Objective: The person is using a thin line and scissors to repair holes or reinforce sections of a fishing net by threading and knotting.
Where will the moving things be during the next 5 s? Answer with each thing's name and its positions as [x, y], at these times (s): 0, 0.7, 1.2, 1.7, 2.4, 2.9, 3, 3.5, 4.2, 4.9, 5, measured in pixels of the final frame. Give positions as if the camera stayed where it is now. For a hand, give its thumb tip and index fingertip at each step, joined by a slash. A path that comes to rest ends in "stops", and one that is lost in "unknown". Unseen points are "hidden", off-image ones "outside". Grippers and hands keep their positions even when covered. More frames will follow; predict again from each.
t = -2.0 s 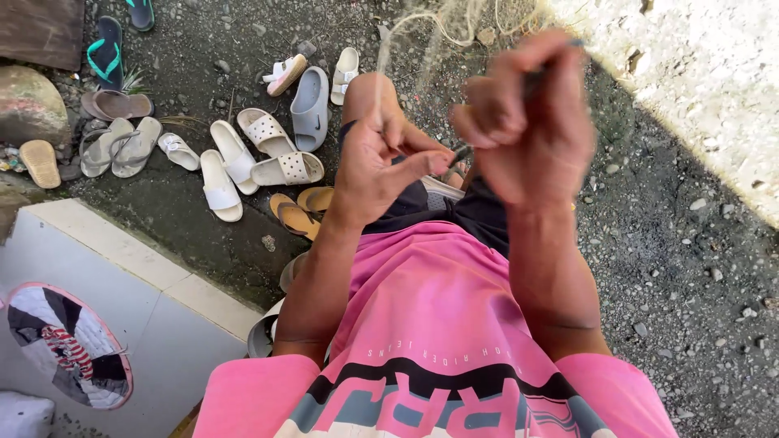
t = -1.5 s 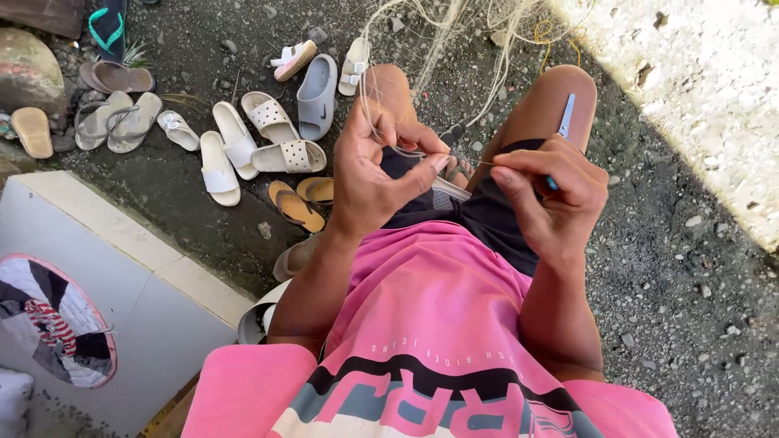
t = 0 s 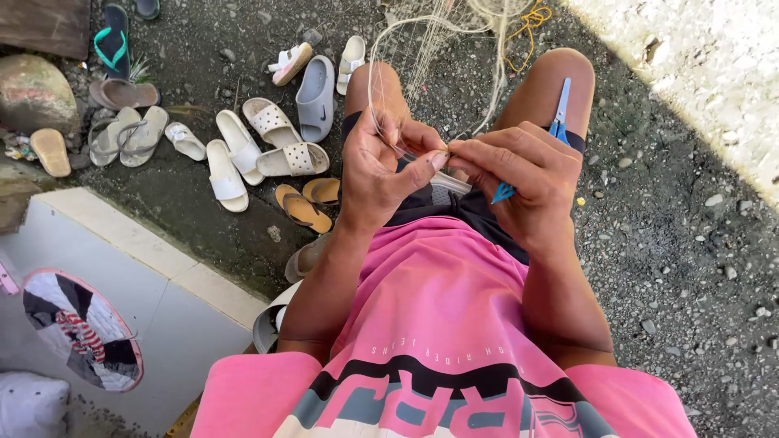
fishing net with white cord and weights: [432, 79] [449, 72] [453, 76] [446, 78] [451, 81] [452, 80] [452, 81] [443, 80] stops
blue netting needle: [505, 190] [511, 148] [497, 152] [476, 128] [476, 126] [480, 122] [480, 119] [464, 139] [444, 161] [443, 247] [435, 270]
left hand: [440, 157]/[389, 143] [424, 121]/[442, 112] [429, 122]/[437, 113] [423, 133]/[430, 136] [430, 136]/[435, 136] [432, 133]/[438, 136] [432, 135]/[439, 132] [425, 129]/[432, 127] [430, 130]/[438, 124] [424, 125]/[431, 123] [424, 125]/[432, 127]
right hand: [453, 161]/[453, 146] [462, 118]/[463, 118] [444, 125]/[446, 122] [463, 118]/[460, 111] [469, 116]/[462, 111] [474, 113]/[466, 108] [473, 115]/[470, 108] [406, 230]/[395, 228] [439, 154]/[472, 103] [441, 234]/[418, 230] [415, 257]/[400, 245]

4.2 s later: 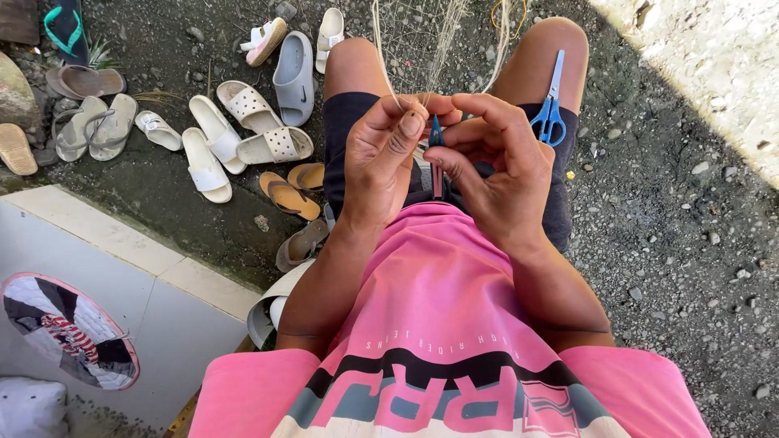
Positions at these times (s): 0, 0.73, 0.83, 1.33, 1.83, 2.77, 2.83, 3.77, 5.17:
fishing net with white cord and weights: [432, 67] [428, 65] [430, 67] [432, 69] [443, 72] [427, 74] [426, 71] [418, 64] [403, 79]
blue netting needle: [436, 156] [438, 247] [431, 272] [464, 283] [581, 124] [466, 150] [451, 131] [444, 281] [447, 132]
left hand: [419, 122]/[427, 115] [412, 117]/[419, 113] [412, 117]/[421, 118] [407, 126]/[414, 133] [420, 117]/[432, 111] [392, 116]/[405, 143] [390, 116]/[403, 143] [390, 109]/[404, 132] [380, 123]/[412, 113]
right hand: [430, 148]/[463, 91] [435, 234]/[411, 229] [409, 260]/[393, 247] [444, 275]/[392, 269] [590, 94]/[557, 73] [480, 178]/[432, 140] [469, 135]/[435, 93] [421, 286]/[411, 273] [437, 126]/[442, 123]

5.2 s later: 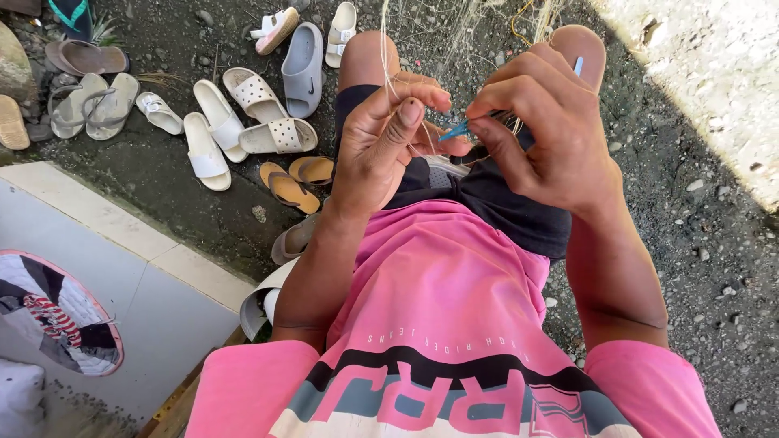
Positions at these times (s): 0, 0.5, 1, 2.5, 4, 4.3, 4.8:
fishing net with white cord and weights: [441, 67] [433, 63] [447, 67] [417, 70] [428, 66] [431, 68] [428, 73]
blue netting needle: [481, 123] [447, 349] [483, 187] [548, 40] [493, 111] [481, 114] [473, 113]
left hand: [415, 109]/[444, 102] [415, 111]/[427, 107] [440, 141]/[430, 123] [415, 104]/[408, 100] [416, 103]/[415, 101] [424, 106]/[421, 102] [420, 106]/[422, 103]
right hand: [473, 115]/[476, 113] [430, 328]/[432, 325] [495, 222]/[461, 158] [521, 22]/[504, 32] [489, 107]/[486, 96] [473, 102]/[480, 108] [481, 99]/[486, 104]

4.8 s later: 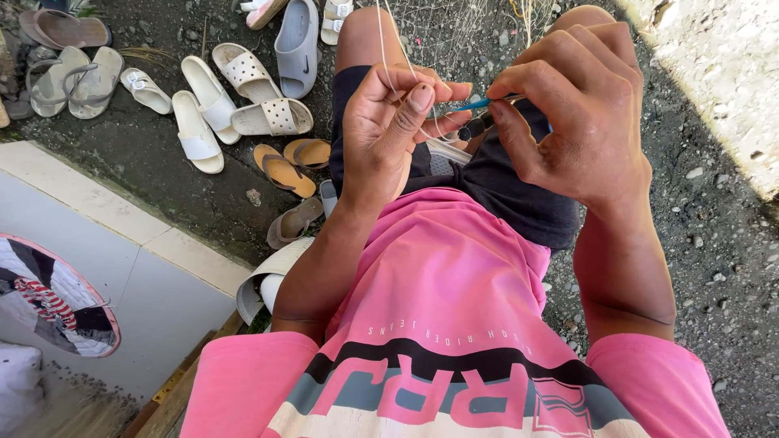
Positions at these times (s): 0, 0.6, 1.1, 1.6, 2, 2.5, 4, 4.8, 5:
fishing net with white cord and weights: [436, 58] [432, 63] [430, 66] [432, 66] [438, 42] [446, 44] [438, 54] [420, 65] [419, 67]
blue netting needle: [483, 102] [483, 110] [479, 115] [480, 115] [469, 115] [359, 377] [591, 98] [551, 185] [616, 135]
left hand: [427, 95]/[428, 91] [428, 97]/[429, 92] [431, 98]/[430, 95] [432, 100]/[433, 97] [427, 100]/[428, 92] [437, 114]/[426, 99] [429, 103]/[428, 100] [412, 95]/[413, 91] [409, 99]/[408, 92]
right hand: [492, 88]/[497, 94] [478, 101]/[486, 102] [471, 113]/[470, 104] [482, 99]/[477, 103] [463, 120]/[459, 102] [341, 376]/[308, 383] [579, 129]/[575, 81] [517, 199]/[494, 198] [573, 153]/[543, 144]

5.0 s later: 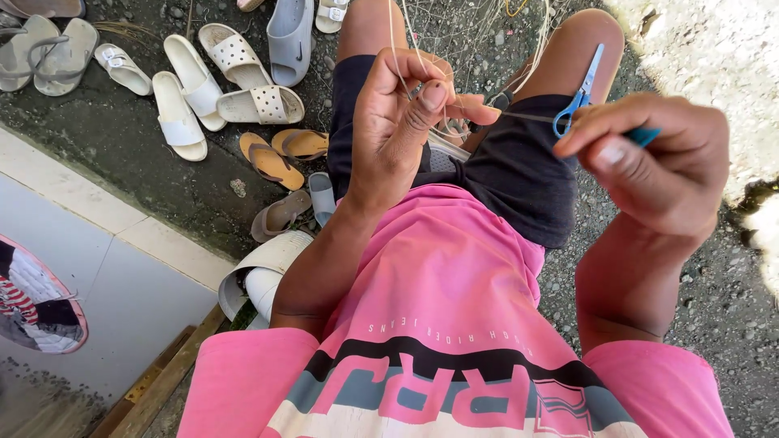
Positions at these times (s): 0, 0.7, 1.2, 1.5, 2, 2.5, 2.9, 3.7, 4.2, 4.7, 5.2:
fishing net with white cord and weights: [448, 58] [449, 62] [467, 66] [470, 67] [493, 77] [491, 79] [472, 75] [468, 63] [470, 70] [497, 72] [441, 63]
blue netting needle: [641, 137] [501, 223] [538, 142] [547, 174] [424, 290] [465, 208] [506, 127] [554, 146] [688, 84] [620, 194] [628, 110]
left hand: [436, 91]/[433, 84] [427, 97]/[427, 91] [455, 123]/[435, 102] [457, 115]/[439, 103] [488, 128]/[486, 73] [479, 123]/[474, 67] [467, 122]/[464, 67] [451, 113]/[442, 49] [452, 121]/[435, 75] [486, 120]/[494, 49] [421, 81]/[430, 88]
right hand: [598, 154]/[564, 144] [485, 240]/[454, 205] [538, 164]/[525, 110] [546, 177]/[532, 145] [420, 290]/[411, 269] [486, 268]/[462, 240] [498, 115]/[505, 114] [522, 141]/[535, 138] [648, 96]/[611, 84] [560, 210]/[536, 206] [614, 123]/[609, 63]

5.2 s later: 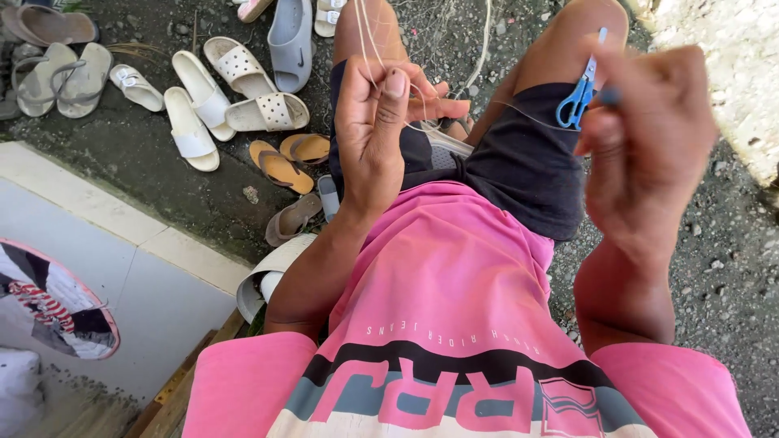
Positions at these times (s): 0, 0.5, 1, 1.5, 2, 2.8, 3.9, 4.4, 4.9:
fishing net with white cord and weights: [416, 61] [456, 61] [410, 48] [457, 37] outside [399, 13] [420, 63] stops
blue netting needle: [609, 96] [531, 70] [520, 95] [564, 65] outside [474, 33] [519, 87] [572, 63] [509, 89]
left hand: [396, 81]/[408, 87] [430, 53]/[458, 59] [384, 52]/[398, 59] [419, 32]/[442, 31] outside/[445, 12] [379, 46]/[371, 41] [405, 97]/[401, 88] [430, 99]/[405, 98] [430, 99]/[413, 98]
right hand: [594, 111]/[586, 49] [531, 75]/[516, 57] [519, 85]/[502, 81] [512, 62]/[514, 38] outside/[473, 6] [431, 18]/[439, 28] [466, 78]/[478, 78] [537, 84]/[543, 33] [510, 72]/[508, 77]

